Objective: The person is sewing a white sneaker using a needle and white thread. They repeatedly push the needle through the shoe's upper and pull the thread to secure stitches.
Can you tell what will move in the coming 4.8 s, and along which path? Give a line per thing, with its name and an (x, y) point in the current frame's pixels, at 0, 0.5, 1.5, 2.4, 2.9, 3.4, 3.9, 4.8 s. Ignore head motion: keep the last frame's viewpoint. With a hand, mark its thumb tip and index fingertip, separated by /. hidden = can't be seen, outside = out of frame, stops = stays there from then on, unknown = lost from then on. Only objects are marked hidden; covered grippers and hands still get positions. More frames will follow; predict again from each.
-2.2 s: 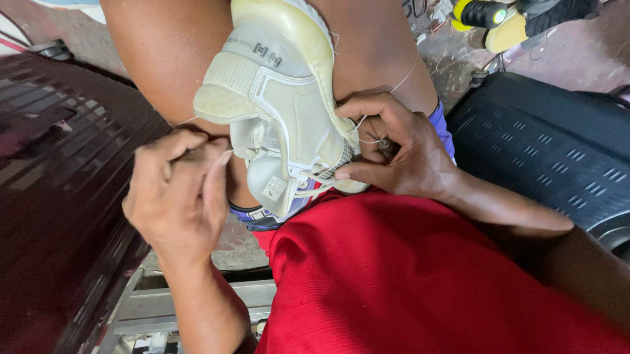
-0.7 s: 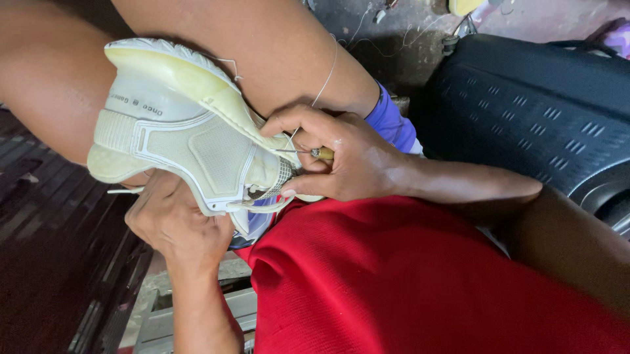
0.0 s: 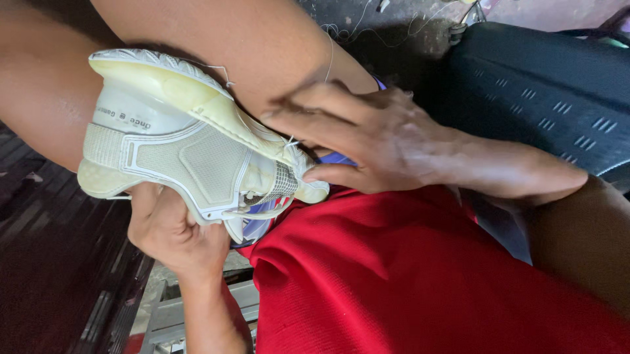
white sneaker: (192, 146) (193, 140) (177, 139) (204, 132) (201, 130) (192, 129) (177, 126) (190, 141)
wooden-handled sewing awl: (327, 138) (343, 115) hidden (307, 142) (297, 146) (285, 143) (283, 144) (280, 148)
white thread: (329, 69) (329, 69) (329, 69) (329, 69) (329, 69) (329, 69) (329, 69) (141, 213)
left hand: (214, 182)/(195, 191) (235, 189)/(210, 186) (219, 202)/(202, 184) (238, 172)/(237, 175) (236, 170)/(234, 166) (241, 170)/(239, 168) (235, 171)/(235, 169) (109, 225)/(123, 225)
right hand: (314, 181)/(282, 120) (315, 137)/(340, 128) (243, 113)/(250, 124) (325, 145)/(299, 136) (318, 150)/(288, 140) (329, 163)/(283, 131) (301, 143)/(275, 130) (292, 148)/(295, 144)

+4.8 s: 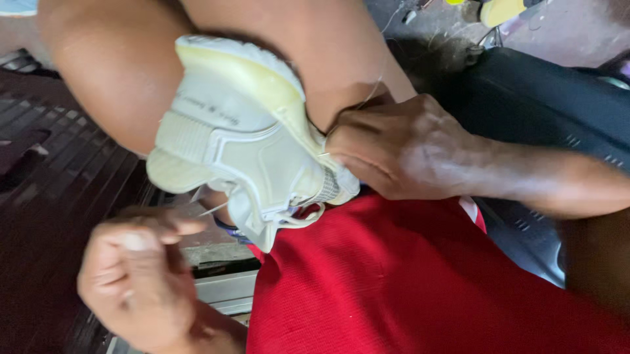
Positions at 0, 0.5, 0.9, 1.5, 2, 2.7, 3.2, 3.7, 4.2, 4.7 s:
white sneaker: (248, 140) (264, 138) (256, 149) (255, 145) (247, 137) (246, 144) (260, 146) (279, 136) (267, 135) (260, 131)
wooden-handled sewing awl: (330, 154) (333, 155) (331, 156) (333, 158) (342, 150) (355, 139) (369, 154) (359, 146) (401, 160) (386, 165)
white thread: (209, 210) (171, 185) (192, 241) (374, 86) (374, 76) (349, 108) (346, 114) (339, 148) (343, 181) (359, 98)
left hand: (160, 219)/(170, 219) (265, 195)/(260, 175) (188, 222)/(208, 214) (282, 187)/(279, 164) (277, 183)/(271, 161) (263, 193)/(259, 178) (362, 178)/(348, 169) (334, 175)/(325, 162) (356, 178)/(348, 114) (375, 194)/(314, 102)
right hand: (342, 156)/(345, 152) (340, 159)/(342, 153) (341, 161)/(338, 151) (341, 165)/(336, 155) (350, 164)/(344, 145) (369, 140)/(398, 119) (371, 163)/(395, 138) (356, 156)/(359, 136) (375, 186)/(377, 175) (484, 45)/(486, 17)

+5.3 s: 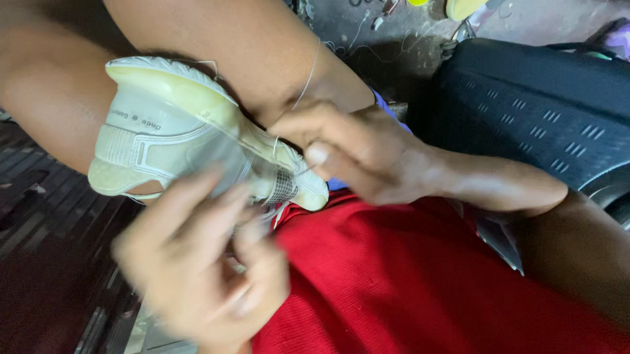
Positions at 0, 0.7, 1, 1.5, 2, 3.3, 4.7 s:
white sneaker: (197, 138) (194, 144) (202, 146) (194, 146) (199, 146) (204, 158) (215, 151)
wooden-handled sewing awl: (310, 167) (307, 155) (311, 155) (322, 156) (302, 154) (279, 113) (300, 155)
white thread: (305, 87) (307, 86) (120, 218) (321, 83) stops
left hand: (244, 211)/(227, 192) (192, 200)/(187, 221) (24, 250)/(43, 265) (224, 191)/(210, 180) (223, 186)/(208, 192) (243, 210)/(225, 176) (250, 184)/(246, 176)
right hand: (319, 152)/(291, 124) (277, 199)/(257, 135) (278, 196)/(264, 133) (318, 191)/(288, 106) (308, 175)/(306, 147) (280, 124)/(318, 133) (324, 155)/(299, 149)

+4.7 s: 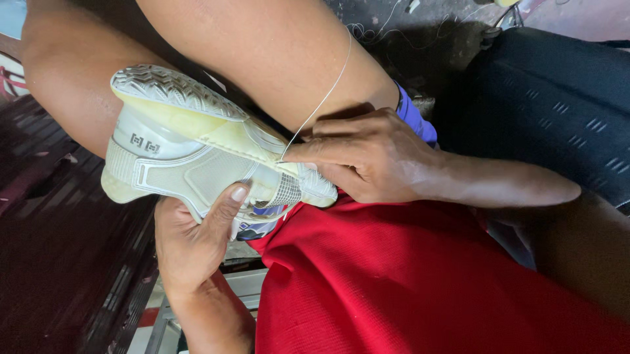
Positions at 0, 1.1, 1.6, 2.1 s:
white sneaker: (207, 152) (189, 148) (186, 149) (177, 148)
wooden-handled sewing awl: (293, 162) (264, 159) hidden hidden
right hand: (320, 163)/(292, 156) (302, 169)/(286, 157) (304, 171)/(282, 159) (274, 169)/(273, 161)

